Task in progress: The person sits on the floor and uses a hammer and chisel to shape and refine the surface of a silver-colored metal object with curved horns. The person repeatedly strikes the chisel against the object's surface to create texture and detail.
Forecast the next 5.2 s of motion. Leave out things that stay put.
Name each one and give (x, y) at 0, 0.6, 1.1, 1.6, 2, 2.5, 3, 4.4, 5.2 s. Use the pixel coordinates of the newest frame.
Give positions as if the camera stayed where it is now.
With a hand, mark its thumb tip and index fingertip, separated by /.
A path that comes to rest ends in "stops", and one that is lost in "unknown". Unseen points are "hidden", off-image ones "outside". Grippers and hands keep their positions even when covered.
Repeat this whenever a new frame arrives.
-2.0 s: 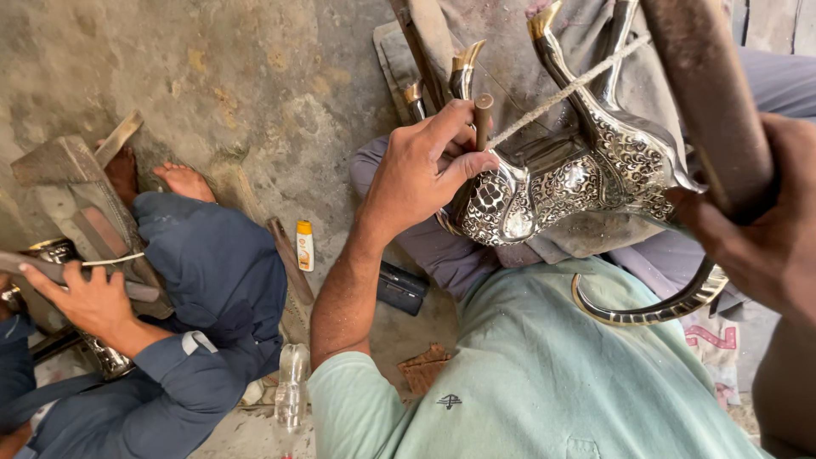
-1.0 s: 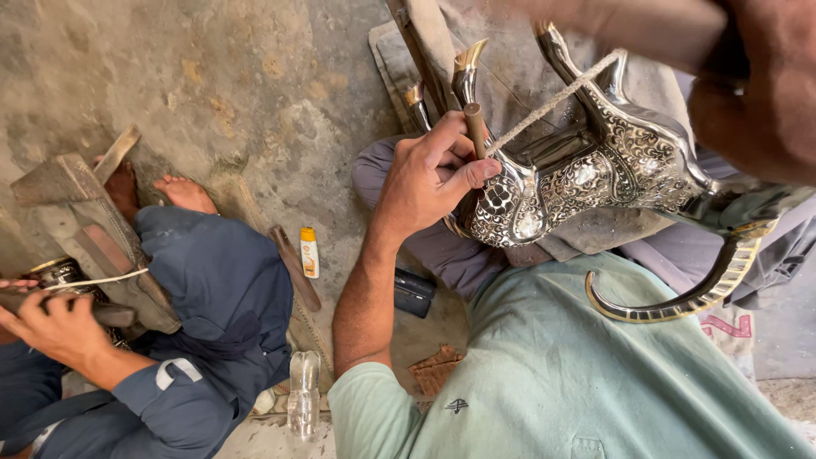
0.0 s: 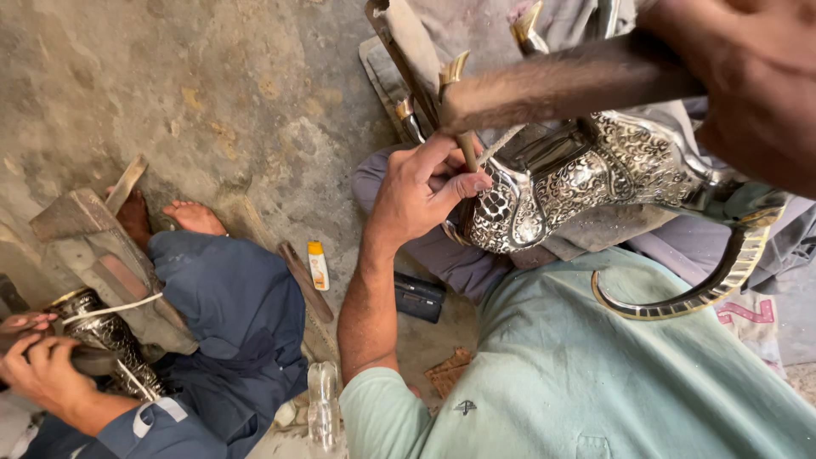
wooden mallet stick: (580, 80) (597, 60) (612, 42) (516, 47) (541, 62) (515, 49) (536, 85) (547, 121) (468, 158)
small metal chisel: (468, 152) (473, 143) (450, 147) (454, 144) (461, 149) (460, 156) (469, 156) hidden (416, 211)
left hand: (489, 177)/(474, 149) (490, 178)/(480, 137) (476, 174)/(459, 150) (482, 171)/(463, 152) (488, 175)/(468, 155) (490, 180)/(469, 158) (494, 182)/(476, 156) (456, 194)/(440, 172) (439, 203)/(415, 196)
right hand: (703, 44)/(712, 5) (681, 80)/(658, 39) (686, 58)/(661, 31) (640, 55)/(620, 47) (666, 59)/(632, 26) (646, 70)/(635, 35) (657, 82)/(636, 41) (678, 115)/(625, 75) (577, 139)/(465, 124)

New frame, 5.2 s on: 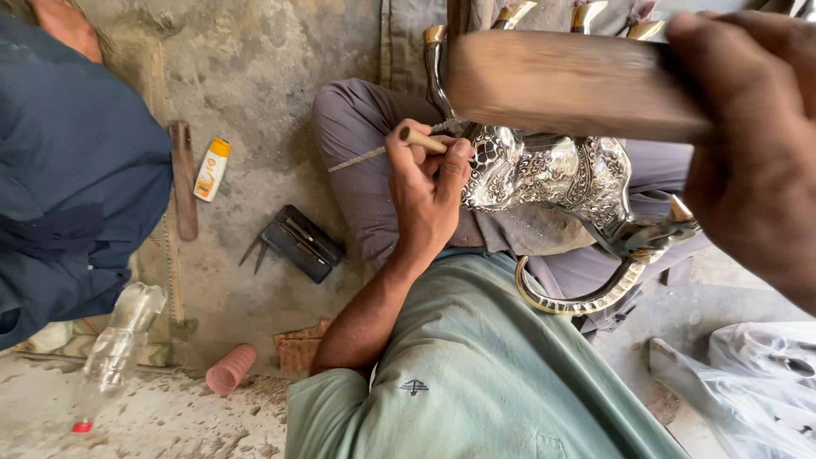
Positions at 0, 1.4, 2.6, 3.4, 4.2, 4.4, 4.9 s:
wooden mallet stick: (587, 87) (447, 79) (439, 62) (484, 16) (497, 34) (503, 47) (512, 60)
small metal chisel: (427, 142) (449, 137) (439, 134) (442, 121) (449, 126) stops
left hand: (459, 142)/(432, 127) (470, 137)/(457, 131) (464, 139)/(451, 133) (466, 127)/(450, 120) (469, 133)/(457, 130) (466, 134)/(455, 121) (469, 135)/(458, 128)
right hand: (684, 110)/(637, 43) (564, 53)/(512, 25) (558, 47)/(494, 15) (587, 19)/outside (586, 31)/outside (605, 34)/outside (618, 41)/outside

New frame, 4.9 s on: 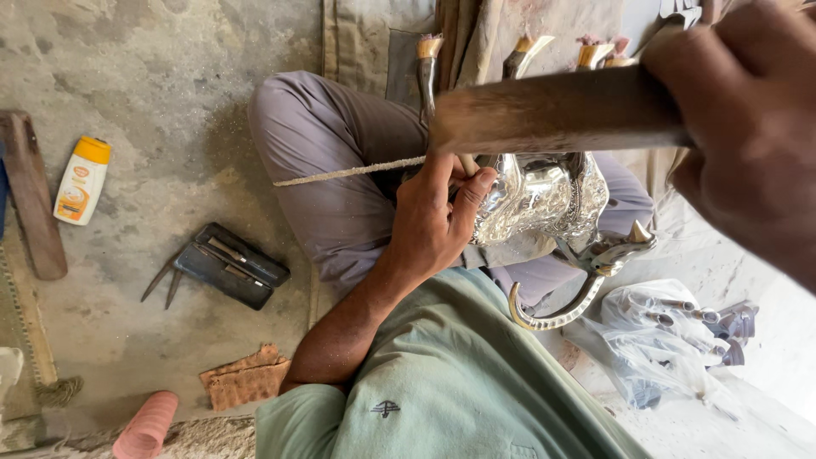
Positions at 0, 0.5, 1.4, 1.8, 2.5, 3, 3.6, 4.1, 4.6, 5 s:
wooden mallet stick: (574, 111) (583, 86) (587, 108) (615, 134) (598, 132) (605, 60) (583, 119) (594, 116) (582, 122) (613, 90)
small metal chisel: (468, 164) (474, 155) (463, 152) (473, 174) (492, 180) (492, 174) (492, 180) (493, 172) (491, 170) (490, 160)
left hand: (492, 173)/(473, 160) (497, 175)/(481, 156) (487, 165)/(465, 160) (508, 185)/(477, 149) (522, 182)/(496, 171) (526, 181)/(502, 175) (519, 177)/(498, 164) (520, 174)/(498, 163) (515, 174)/(494, 157) (518, 171)/(494, 157)
right hand: (700, 123)/(663, 64) (688, 127)/(667, 77) (692, 142)/(661, 82) (692, 150)/(694, 117) (718, 115)/(708, 88) (697, 109)/(694, 76) (685, 104)/(670, 91) (684, 114)/(672, 98) (676, 116)/(669, 98) (671, 116)/(669, 93)

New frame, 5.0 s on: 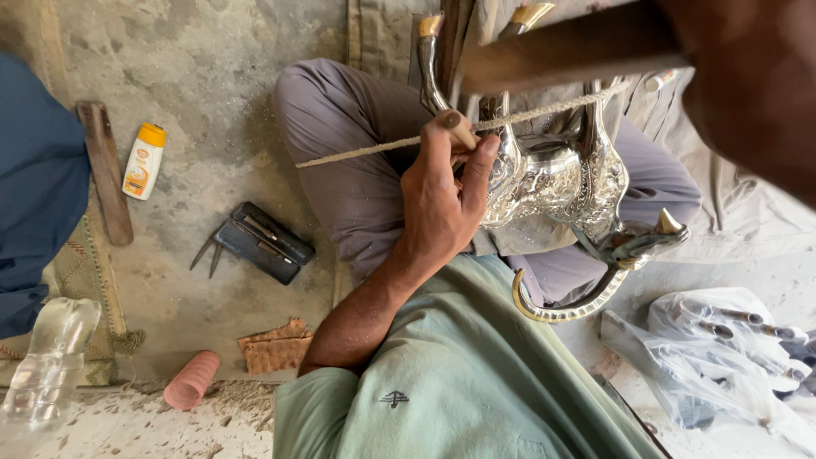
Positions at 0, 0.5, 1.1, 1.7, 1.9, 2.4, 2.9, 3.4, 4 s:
wooden mallet stick: (580, 48) (538, 27) (559, 52) (601, 63) (725, 19) (636, 138) (642, 193) (624, 101) (566, 122)
small metal chisel: (462, 131) (448, 131) (457, 135) (463, 128) (452, 139) (433, 141) (521, 138) (527, 143) (522, 145)
left hand: (489, 142)/(467, 129) (479, 142)/(459, 132) (479, 142)/(462, 130) (481, 142)/(469, 127) (479, 147)/(463, 141) (476, 161)/(441, 129) (523, 171)/(528, 120) (523, 175)/(526, 134) (519, 178)/(525, 134)
right hand: (646, 72)/(641, 47) (645, 67)/(645, 38) (639, 74)/(644, 40) (638, 80)/(648, 43) (637, 88)/(648, 47) (651, 193)/(679, 164) (605, 217)/(599, 207) (612, 168)/(647, 113) (621, 177)/(636, 127)

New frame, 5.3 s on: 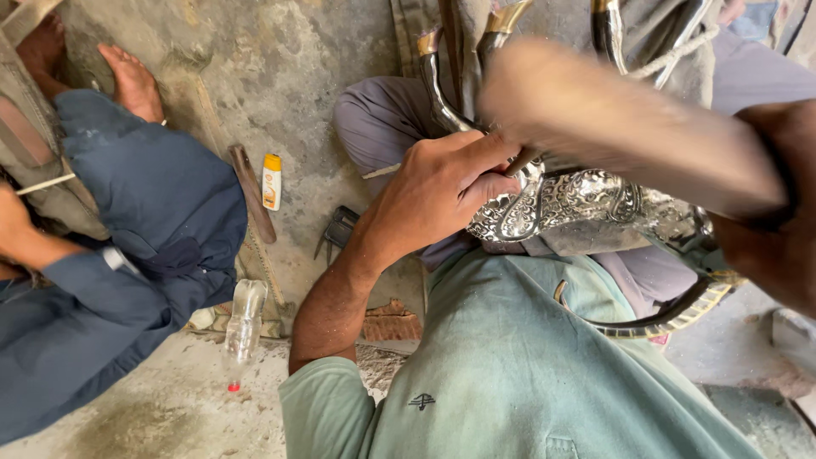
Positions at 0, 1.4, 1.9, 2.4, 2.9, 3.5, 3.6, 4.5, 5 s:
wooden mallet stick: (637, 130) (602, 126) (588, 135) (593, 153) (769, 254) (789, 246) outside (806, 185) (791, 181)
small metal chisel: (518, 162) (522, 162) (522, 172) (522, 174) (383, 189) (504, 187) (544, 175) (576, 171) (576, 171)
left hand: (524, 185)/(531, 140) (528, 183)/(523, 140) (526, 189)/(526, 159) (521, 190)/(513, 163) (425, 204)/(397, 178) (534, 215)/(516, 180) (560, 207)/(553, 169) (564, 203)/(580, 156) (566, 203)/(585, 156)
right hand: (728, 197)/(727, 129) (722, 157)/(704, 92) (715, 185)/(699, 114) (682, 229)/(712, 174) (756, 233)/(753, 231) (763, 238)/(755, 238) (763, 256)/(768, 247) (787, 278)/outside (787, 276)/outside

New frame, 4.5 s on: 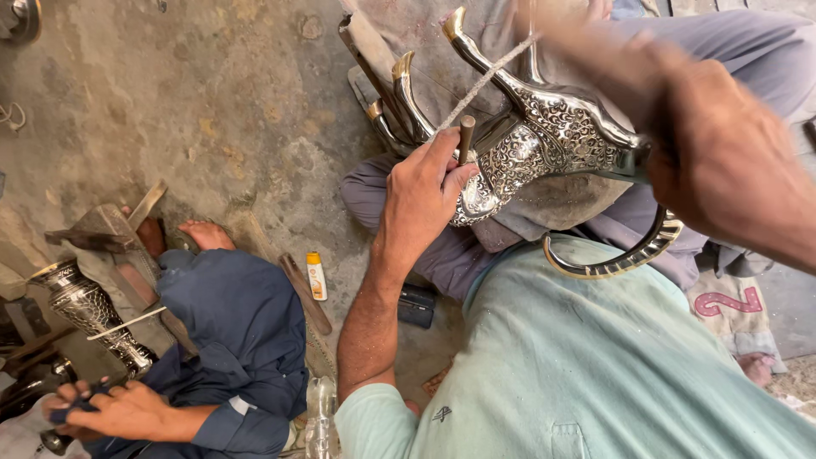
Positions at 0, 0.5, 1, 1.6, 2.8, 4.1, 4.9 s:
wooden mallet stick: (606, 64) (586, 67) (576, 116) (582, 133) (649, 109) (687, 123) (779, 98)
small metal chisel: (465, 140) (464, 141) (471, 144) (473, 154) (477, 158) (485, 172) (354, 238)
left hand: (474, 167)/(459, 129) (475, 166)/(461, 127) (478, 172)/(466, 131) (481, 178)/(472, 141) (479, 185)/(472, 146) (480, 194)/(481, 157) (380, 232)/(358, 225)
right hand: (663, 134)/(617, 66) (653, 132)/(625, 54) (664, 153)/(645, 81) (668, 174)/(651, 97) (676, 202)/(652, 111) (669, 223)/(667, 154) (745, 134)/(761, 124)

